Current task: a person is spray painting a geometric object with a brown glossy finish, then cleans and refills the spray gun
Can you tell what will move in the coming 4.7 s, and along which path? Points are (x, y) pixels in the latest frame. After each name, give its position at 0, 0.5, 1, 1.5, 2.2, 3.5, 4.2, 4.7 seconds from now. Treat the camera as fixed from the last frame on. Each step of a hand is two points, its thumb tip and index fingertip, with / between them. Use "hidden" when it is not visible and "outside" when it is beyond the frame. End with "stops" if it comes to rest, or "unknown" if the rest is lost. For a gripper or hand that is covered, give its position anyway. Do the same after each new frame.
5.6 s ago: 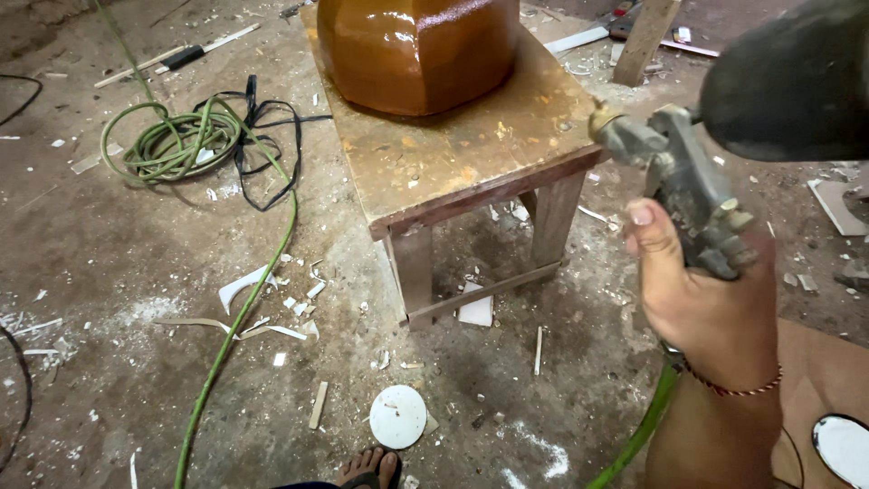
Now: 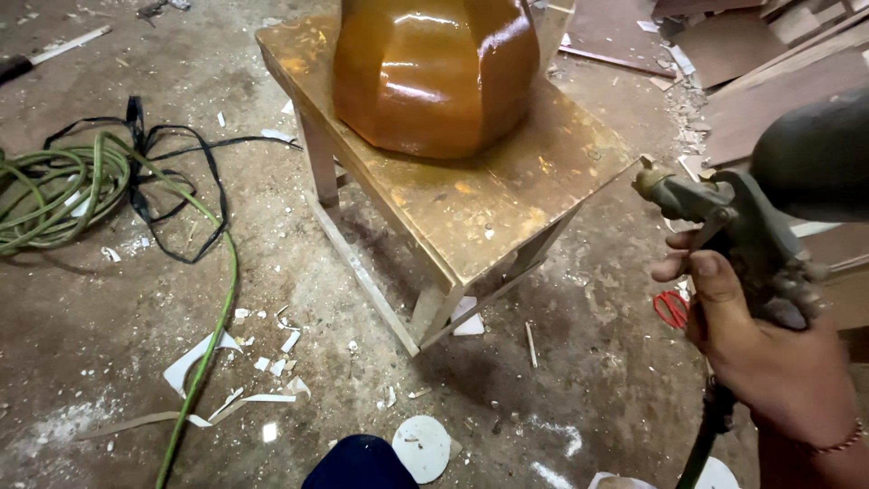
metal spray gun with paint cup: (767, 211) (791, 182) outside hidden hidden hidden outside (110, 340)
long green air hose: (228, 306) (228, 306) (216, 416) outside outside outside (104, 346) (193, 318)
right hand: (695, 248)/(667, 247) (752, 221)/(704, 225) outside unknown

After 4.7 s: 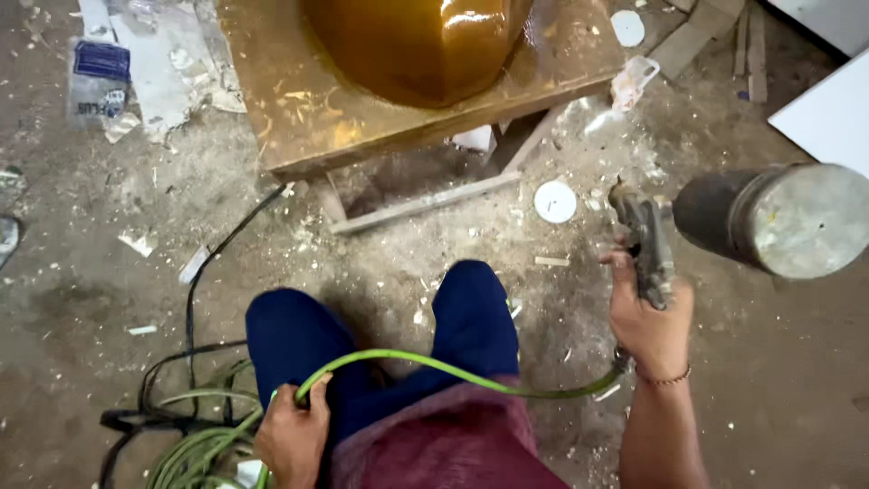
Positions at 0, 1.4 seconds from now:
metal spray gun with paint cup: (706, 221) (614, 185)
long green air hose: (407, 356) (422, 378)
left hand: (326, 381)/(301, 407) (341, 432)/(332, 463)
right hand: (619, 259)/(610, 253) (536, 235)/(540, 227)

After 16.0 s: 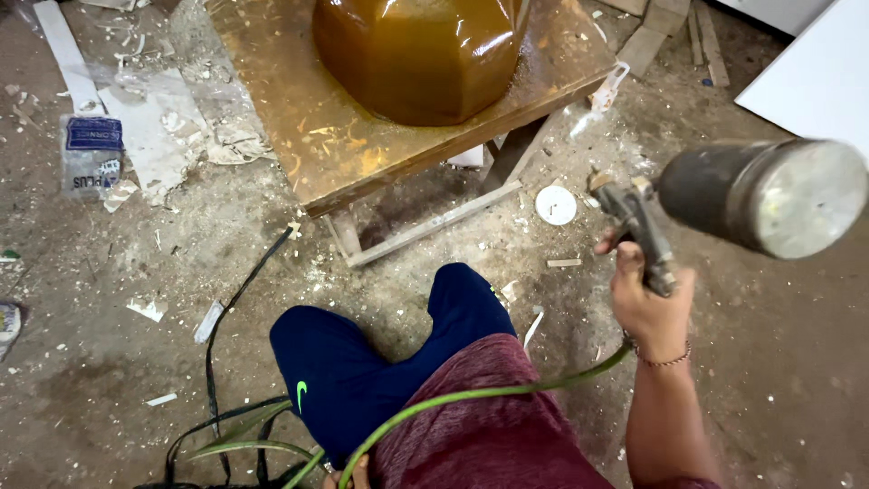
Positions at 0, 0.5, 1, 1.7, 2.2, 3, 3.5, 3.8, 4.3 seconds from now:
metal spray gun with paint cup: (693, 201) (672, 210) (634, 254) (633, 242) (633, 242) (625, 237) (636, 221) (611, 170) (613, 144)
long green air hose: hidden hidden (443, 412) (444, 406) (445, 405) (445, 406) (446, 404) (440, 392) (438, 389)
right hand: (625, 235)/(601, 258) (611, 244)/(598, 281) (575, 306)/(564, 280) (586, 291)/(566, 280) (588, 291)/(568, 270) (581, 287)/(562, 282) (581, 277)/(568, 264) (547, 233)/(543, 226) (550, 207)/(546, 163)

